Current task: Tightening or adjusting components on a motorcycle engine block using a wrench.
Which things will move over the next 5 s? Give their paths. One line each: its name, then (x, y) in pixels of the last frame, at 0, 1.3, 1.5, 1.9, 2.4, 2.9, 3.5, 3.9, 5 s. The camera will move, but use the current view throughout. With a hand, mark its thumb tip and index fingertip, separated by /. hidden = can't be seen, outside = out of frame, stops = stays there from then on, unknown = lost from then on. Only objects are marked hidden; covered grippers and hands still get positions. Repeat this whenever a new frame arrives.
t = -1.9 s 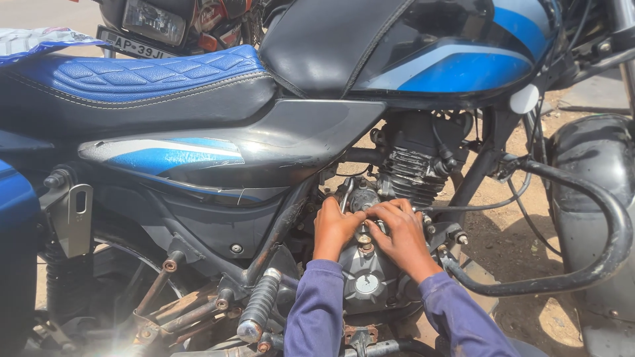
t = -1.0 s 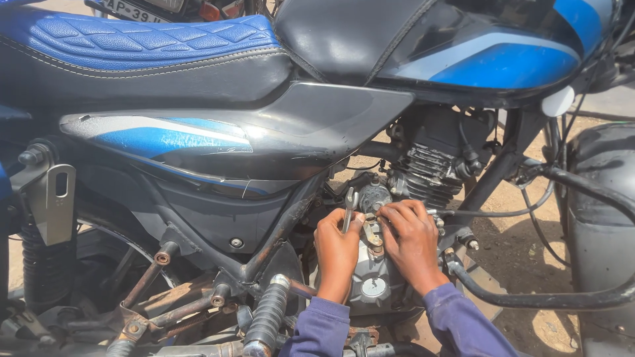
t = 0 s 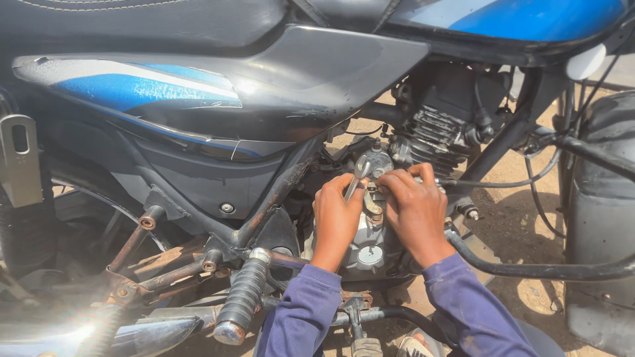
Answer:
silver open-end wrench: (355, 180) (348, 176) (351, 174) (356, 176) (355, 178) (355, 178) (320, 200) (320, 212) (356, 201)
black clutch cable with metal end: (490, 184) (511, 171) (504, 172) (504, 172) (511, 176) (505, 177) (489, 162) (485, 159) (500, 160)
small metal clutch lever arm: (371, 201) (369, 198) (369, 198) (372, 198) hidden hidden (362, 195) (357, 210) (363, 187)
left hand: (366, 181)/(359, 184) (367, 176)/(360, 182) (370, 176)/(365, 180) (373, 175)/(368, 179) (377, 177)/(365, 183) (371, 177)/(361, 186) (350, 186)/(350, 184) (345, 198)/(344, 196) (363, 191)/(357, 181)

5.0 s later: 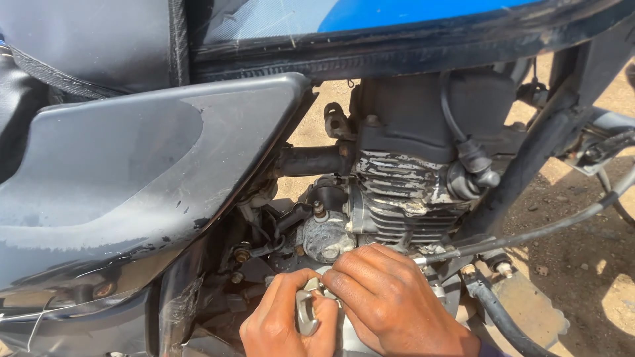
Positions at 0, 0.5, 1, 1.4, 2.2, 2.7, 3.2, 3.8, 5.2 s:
silver open-end wrench: (306, 314) (309, 332) (308, 312) (306, 312) (318, 312) (314, 316) (316, 319) (313, 319) (269, 355)
black clutch cable with metal end: (526, 236) (513, 244) (528, 250) (555, 248) (534, 230) (532, 232) (509, 245) (519, 246) (515, 256)
small metal clutch lever arm: (316, 287) (313, 302) hidden hidden hidden hidden hidden hidden (301, 328)
left hand: (316, 293)/(307, 277) (312, 306)/(323, 278) (323, 291)/(318, 284) (321, 295)/(317, 290) (319, 297)/(315, 286) (323, 296)/(316, 286) (323, 297)/(313, 289) (321, 297)/(310, 296) (297, 316)/(286, 295)
right hand: (339, 298)/(331, 275) (339, 306)/(327, 286) (338, 308)/(328, 285) (387, 292)/(381, 252) (432, 271)/(398, 239) (428, 272)/(395, 241) (337, 303)/(318, 267) (361, 303)/(352, 269) (324, 309)/(313, 293)

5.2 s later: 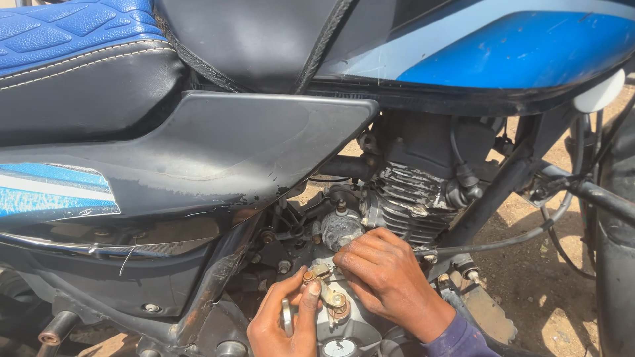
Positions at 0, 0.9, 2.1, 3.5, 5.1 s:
silver open-end wrench: (288, 317) (277, 300) (272, 324) hidden hidden
black clutch cable with metal end: (491, 248) (482, 244) (481, 248) (472, 231) (472, 231)
small metal clutch lever arm: (325, 290) (331, 288) (319, 290) (326, 274) (326, 274)
left hand: (315, 287)/(305, 271) (309, 276)/(311, 270) (293, 285)/(303, 276) outside outside
right hand: (345, 277)/(340, 261) (347, 275)/(338, 260) (348, 278)/(348, 248) outside unknown

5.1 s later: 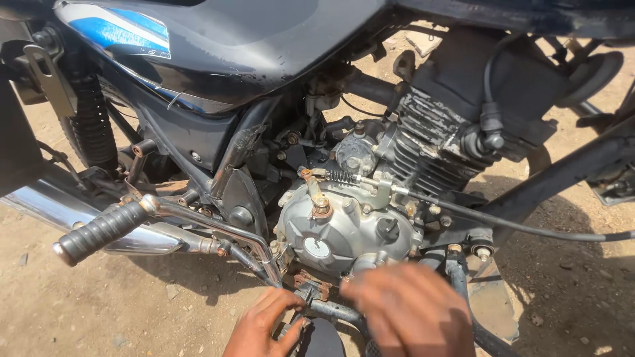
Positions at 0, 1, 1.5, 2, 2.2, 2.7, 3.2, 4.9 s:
black clutch cable with metal end: (496, 220) (502, 235) (513, 234) (499, 229) (495, 228) (479, 228) (502, 237) (486, 244)
small metal clutch lever arm: (315, 190) hidden hidden (323, 199) stops
left hand: (306, 331)/(306, 313) (330, 193)/(329, 178) (331, 193)/(328, 184) (319, 183)/(321, 174) (316, 180)/(318, 172) (312, 178)/(314, 172) (315, 182)/(314, 174) (324, 189)/(321, 181)

